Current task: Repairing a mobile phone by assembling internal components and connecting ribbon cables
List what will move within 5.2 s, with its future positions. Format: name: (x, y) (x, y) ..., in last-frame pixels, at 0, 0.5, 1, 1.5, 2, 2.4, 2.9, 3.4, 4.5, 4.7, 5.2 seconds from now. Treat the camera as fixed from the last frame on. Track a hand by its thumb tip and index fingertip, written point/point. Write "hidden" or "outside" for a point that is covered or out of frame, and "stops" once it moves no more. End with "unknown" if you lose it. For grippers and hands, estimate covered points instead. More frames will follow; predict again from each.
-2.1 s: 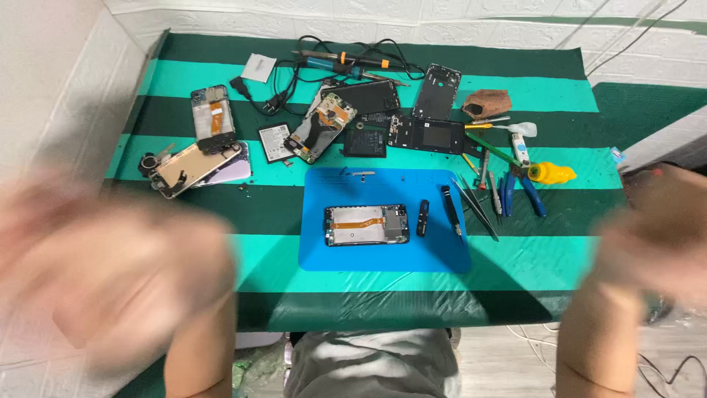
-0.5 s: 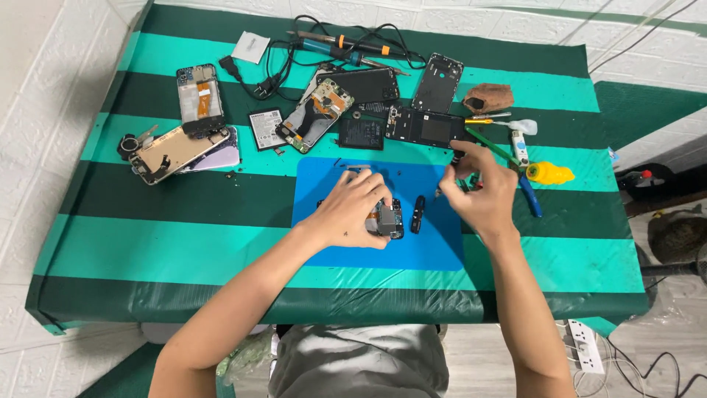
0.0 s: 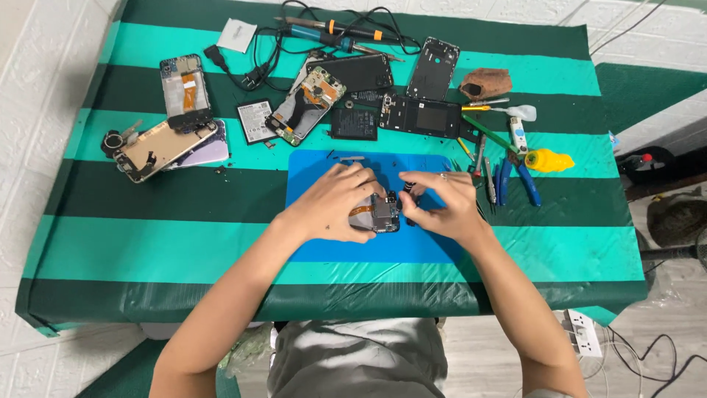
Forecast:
black precision screwdriver: (410, 190) (397, 205) (392, 210) (391, 216) (389, 216) (389, 215) (389, 215) (385, 221) hidden hidden (380, 218)
left hand: (376, 238)/(376, 195) (366, 237)/(373, 194) (367, 238)/(357, 207) (366, 237)/(371, 202) (366, 236)/(359, 207) (365, 235)/(359, 209) (365, 236)/(359, 207) (367, 238)/(366, 198) stops
right hand: (400, 190)/(400, 176) (385, 205)/(382, 193) (382, 210)/(378, 199) (377, 215)/(376, 203) (377, 220)/(373, 196) (376, 221)/(373, 198) (376, 220)/(375, 198) (375, 223)/(377, 205) (371, 219)/(370, 216) (368, 226)/(370, 214) (378, 227)/(375, 212)

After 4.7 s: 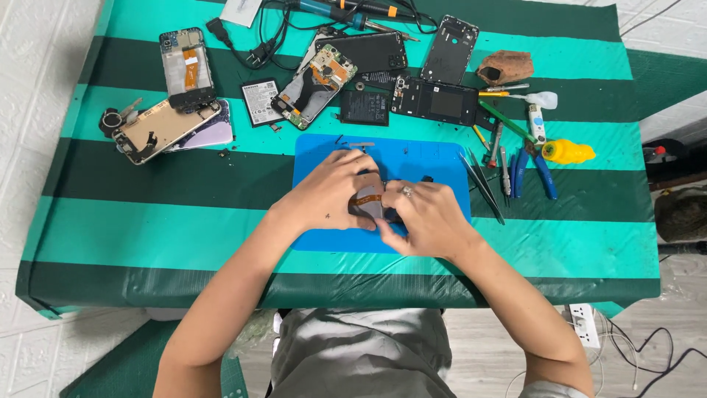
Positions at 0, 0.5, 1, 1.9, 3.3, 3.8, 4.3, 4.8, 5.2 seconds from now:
black precision screwdriver: hidden (392, 208) (397, 202) (396, 210) (426, 186) (428, 185) stops
left hand: (375, 228)/(377, 191) (374, 227)/(379, 189) (374, 228)/(375, 191) (375, 228)/(376, 190) (377, 221)/(378, 220) stops
right hand: (379, 216)/(382, 204) (389, 218)/(387, 201) (391, 206)/(394, 197) (389, 219)/(389, 200) (409, 190)/(417, 178) (411, 190)/(418, 177) (413, 187)/(421, 174) stops

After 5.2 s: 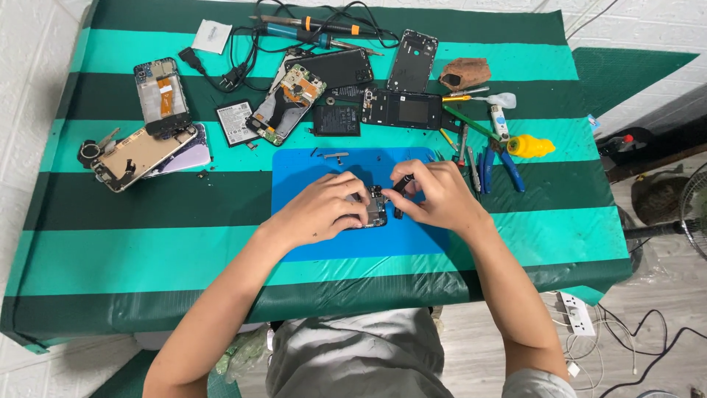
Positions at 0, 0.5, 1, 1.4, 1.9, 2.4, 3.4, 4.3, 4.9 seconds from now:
black precision screwdriver: (402, 184) (403, 183) (402, 185) (401, 184) (379, 195) (378, 196) (377, 197) (389, 189) (428, 150)
left hand: (361, 222)/(354, 226) (360, 220)/(356, 224) (361, 221)/(361, 223) (355, 218)/(358, 218) (353, 231)/(358, 211) (352, 231)/(364, 193) (353, 230)/(369, 189) (365, 221)/(357, 218) (348, 186)/(341, 184)
right hand: (385, 190)/(391, 176) (387, 190)/(391, 176) (386, 190)/(390, 176) (384, 196)/(388, 180) (366, 208)/(368, 195) (367, 209)/(369, 195) (366, 209)/(369, 193) (375, 199)/(380, 181) (418, 148)/(433, 135)

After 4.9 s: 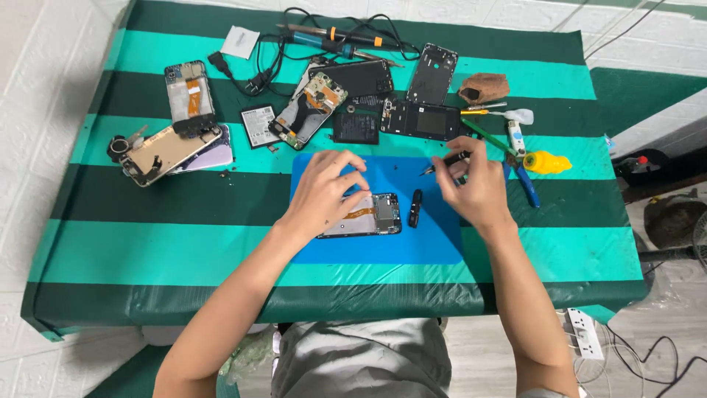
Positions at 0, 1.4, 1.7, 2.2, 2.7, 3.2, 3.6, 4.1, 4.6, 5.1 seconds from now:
black precision screwdriver: (446, 163) (453, 170) (452, 174) (453, 174) (451, 173) (449, 173) (448, 171) (445, 169) (420, 213) (411, 213)
left hand: (365, 194)/(359, 192) (382, 196)/(378, 197) (406, 212)/(402, 214) (414, 174)/(410, 172) (414, 162)/(404, 164) (419, 160)/(407, 162) (411, 175)/(407, 174) (380, 218)/(379, 207) (379, 238)/(386, 212) (371, 239)/(384, 210)
right hand: (436, 160)/(452, 148) (442, 176)/(450, 158) (445, 180)/(451, 162) (450, 180)/(454, 167) (450, 180)/(451, 166) (450, 178)/(450, 163) (446, 184)/(442, 152) (437, 183)/(434, 138) (410, 224)/(409, 183) (403, 226)/(408, 192)

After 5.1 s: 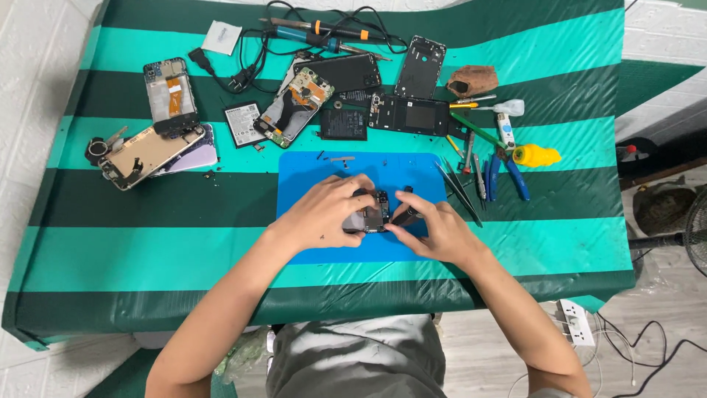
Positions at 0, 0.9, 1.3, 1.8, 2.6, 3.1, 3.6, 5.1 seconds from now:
black precision screwdriver: (400, 211) (399, 216) (397, 216) (398, 215) (398, 217) (390, 222) (398, 221) (393, 221)
left hand: (360, 238)/(373, 209) (361, 237)/(359, 235) stops
right hand: (392, 225)/(396, 190) (391, 226)/(393, 192) (389, 227)/(392, 195) (390, 226)/(392, 195) (385, 225)/(390, 191) (381, 225)/(379, 205) (388, 222)/(386, 202) (386, 223)/(379, 206)

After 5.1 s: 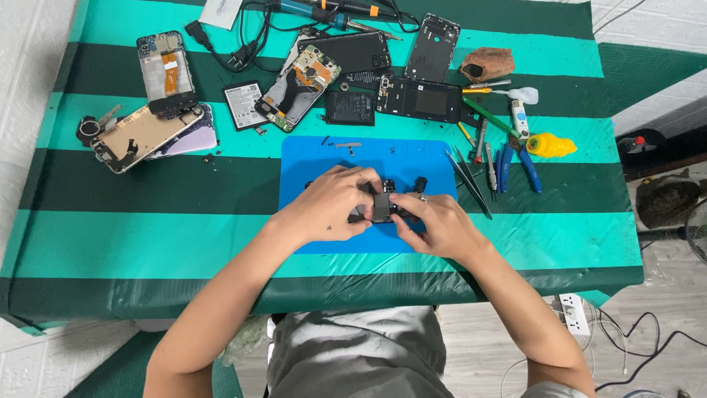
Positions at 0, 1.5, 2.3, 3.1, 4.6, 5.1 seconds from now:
black precision screwdriver: (402, 211) (405, 206) (410, 208) (411, 205) (423, 194) (420, 200)
left hand: (366, 223)/(361, 223) (372, 224)/(365, 224) (369, 224)/(360, 222) (368, 223)/(360, 222) (380, 222)/(375, 215) (385, 223)/(381, 216)
right hand: (395, 213)/(389, 195) (398, 216)/(392, 192) (401, 216)/(395, 190) (403, 216)/(397, 184) (411, 200)/(416, 166) (408, 205)/(409, 174)

